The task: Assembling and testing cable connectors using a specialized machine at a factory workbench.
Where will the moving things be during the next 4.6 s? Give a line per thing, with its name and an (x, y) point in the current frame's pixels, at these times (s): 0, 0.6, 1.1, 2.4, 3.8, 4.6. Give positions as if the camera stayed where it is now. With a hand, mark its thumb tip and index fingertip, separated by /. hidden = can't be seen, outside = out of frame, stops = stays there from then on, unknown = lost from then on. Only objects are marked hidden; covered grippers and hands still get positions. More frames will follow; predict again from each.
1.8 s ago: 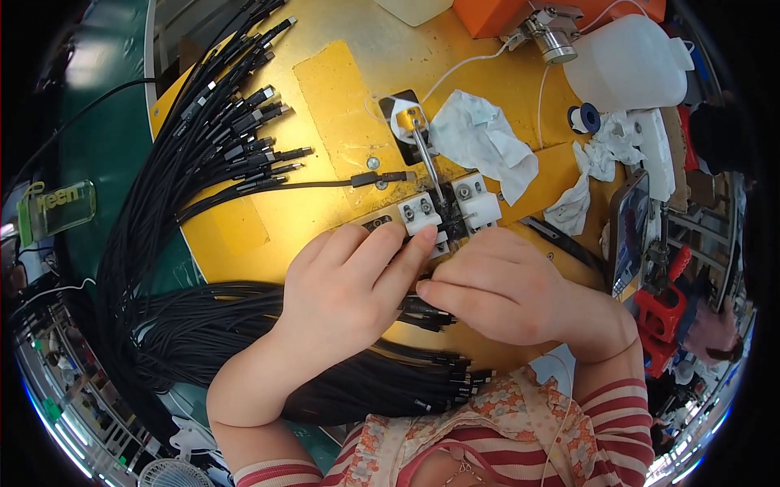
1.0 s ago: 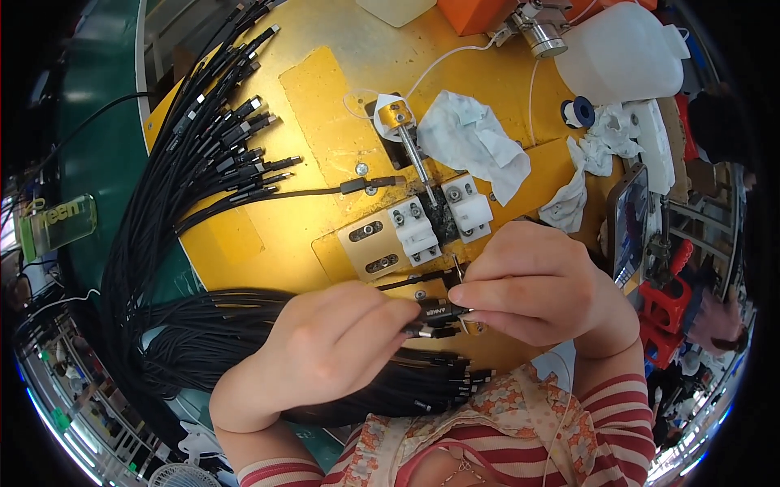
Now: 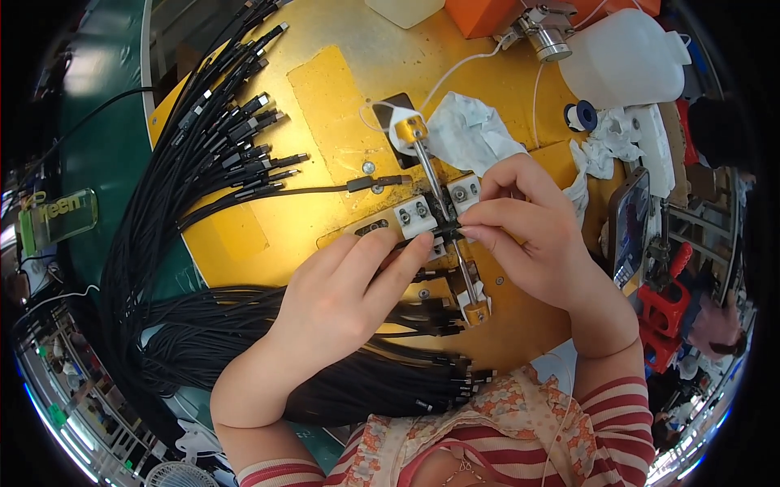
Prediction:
large bundle of black cables: (152, 197) (152, 197) (152, 197) (152, 197) (152, 197) (136, 276)
handful of black connector cables: (420, 239) (407, 247) (412, 263) (429, 235) (393, 372) hidden
left hand: (385, 279)/(420, 237) (395, 281)/(423, 232) (368, 280)/(384, 237) (383, 272)/(414, 236) (387, 384)/(384, 369) (198, 193)/(170, 173)
right hand: (469, 235)/(468, 223) (451, 293)/(438, 277) (483, 268)/(480, 257) (480, 241)/(470, 225) (418, 366)/(408, 354) (413, 383)/(414, 366)

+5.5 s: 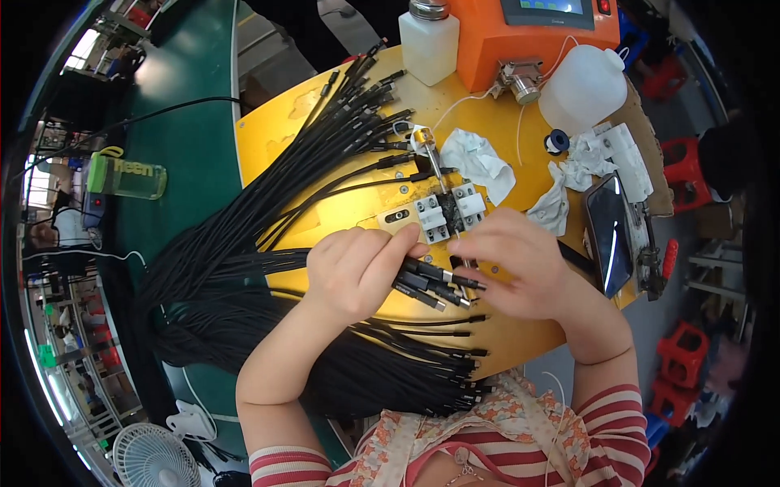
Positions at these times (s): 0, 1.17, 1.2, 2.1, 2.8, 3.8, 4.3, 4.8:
handful of black connector cables: (420, 280) (431, 306) (430, 305) (432, 289) (431, 276) (429, 268) (425, 284) (431, 302)
left hand: (413, 247)/(410, 229) (430, 275)/(423, 262) (431, 275)/(424, 262) (411, 272)/(429, 245) (408, 263)/(438, 231) (406, 257)/(430, 224) (396, 270)/(422, 231) (417, 298)/(429, 270)
right hand: (463, 273)/(452, 251) (375, 136)/(361, 120) (369, 128)/(355, 112) (459, 281)/(454, 265) (473, 233)/(471, 220) (484, 262)/(477, 248) (476, 261)/(474, 247) (475, 290)/(464, 277)

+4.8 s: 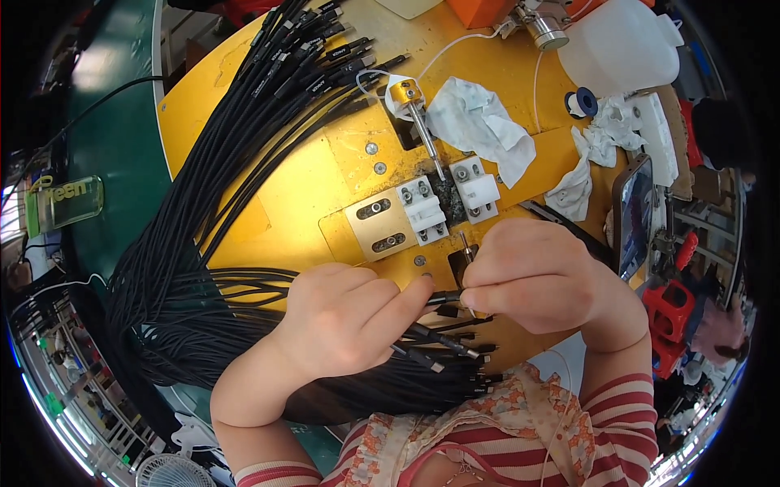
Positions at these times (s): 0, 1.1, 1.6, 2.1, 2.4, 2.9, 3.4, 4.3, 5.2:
handful of black connector cables: (427, 326) (418, 279) (418, 267) (421, 336) (422, 323) (413, 271) (414, 274) (423, 325) (416, 251)
left hand: (406, 311)/(421, 280) (375, 269)/(420, 213) (385, 254)/(408, 208) (408, 340)/(426, 300) (405, 313)/(430, 272) (387, 253)/(416, 208) (378, 256)/(418, 207) (390, 331)/(418, 294) (387, 251)/(416, 206)
right hand: (484, 309)/(472, 299) (476, 288)/(458, 271) (478, 279)/(466, 260) (483, 325)/(469, 308) (489, 317)/(478, 298) (483, 218)/(474, 206) (470, 292)/(457, 276) (493, 303)/(491, 297) (477, 210)/(477, 200)

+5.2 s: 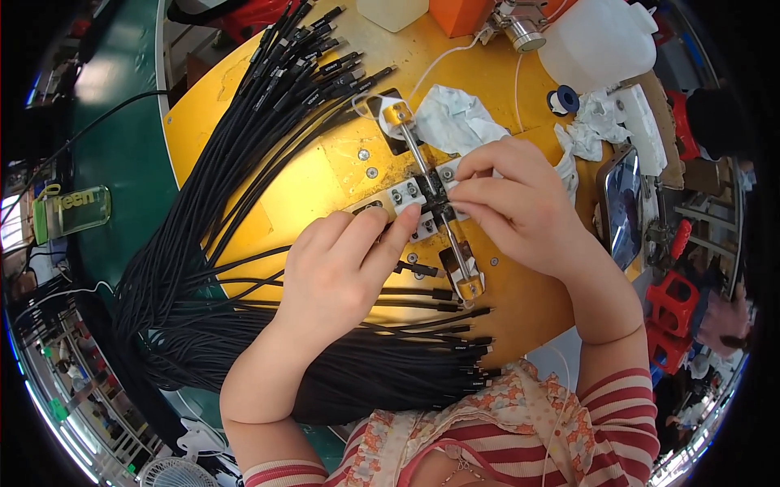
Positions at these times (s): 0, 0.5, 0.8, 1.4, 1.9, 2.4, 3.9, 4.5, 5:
handful of black connector cables: (408, 250) (409, 249) (416, 260) (425, 308) (433, 319) (434, 326) (419, 285) (438, 303) (441, 322)
left hand: (382, 251)/(407, 207) (384, 247)/(407, 206) (388, 273)/(397, 267) (401, 313)/(407, 314) (399, 315)/(412, 309) (420, 334)/(424, 319) (416, 297)/(408, 273) (429, 317)/(415, 298) (440, 337)/(422, 319)
right hand: (465, 209)/(463, 199) (470, 207)/(469, 197) (476, 270)/(475, 247) (495, 303)/(489, 293) (476, 315)/(469, 308) (462, 327)/(460, 326) (459, 294)/(456, 282) (463, 317)/(459, 308) (462, 329)/(466, 322)

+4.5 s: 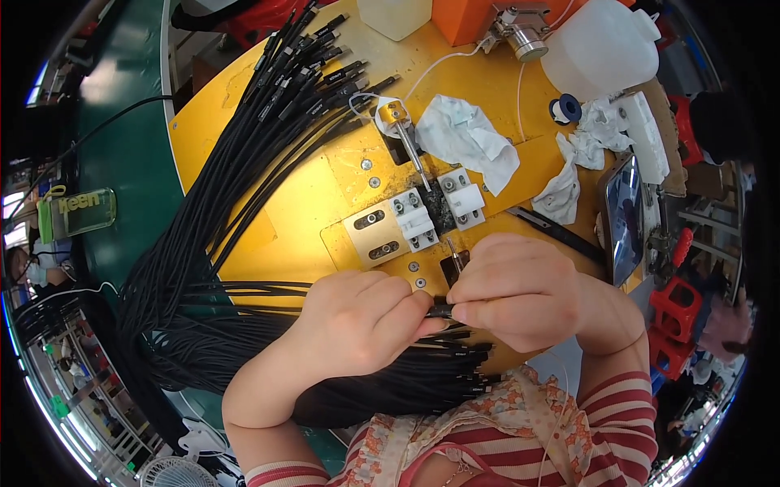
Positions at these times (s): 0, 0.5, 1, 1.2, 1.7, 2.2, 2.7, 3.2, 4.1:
handful of black connector cables: (439, 310) (441, 329) (441, 300) (408, 241) (418, 222) (407, 224) (400, 229) (457, 361) (470, 278)
left hand: (430, 323)/(417, 305) (441, 343)/(423, 325) (436, 319)/(429, 279) (398, 275)/(421, 230) (389, 260)/(412, 221) (371, 247)/(389, 206) (369, 261)/(368, 242) (446, 377)/(434, 365) (463, 311)/(443, 300)
right hand: (463, 325)/(459, 316) (462, 336)/(466, 330) (461, 299)/(465, 300) (472, 235)/(469, 228) (474, 233)/(463, 211) (478, 234)/(461, 204) (477, 237)/(463, 213) (463, 382)/(449, 362) (501, 270)/(502, 260)

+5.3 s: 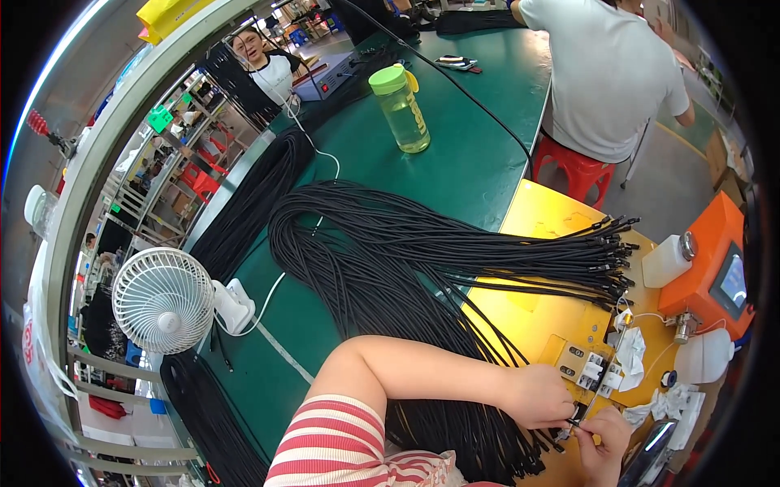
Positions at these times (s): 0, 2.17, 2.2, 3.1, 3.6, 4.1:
large bundle of black cables: (408, 231) (408, 231) (408, 231) (408, 231) (401, 219) (395, 205)
handful of black connector cables: (573, 422) (574, 417) (574, 417) (576, 409) (570, 401) (576, 384)
left hand: (559, 430)/(550, 414) (563, 425)/(554, 410) (563, 425)/(554, 410) (562, 410)/(581, 384) (284, 216)/(268, 203) (282, 228)/(265, 212)
right hand: (574, 430)/(579, 426) (577, 423)/(582, 422) (577, 424)/(581, 423) (577, 426)/(586, 427) (577, 420)/(581, 422) (587, 405)/(590, 410)

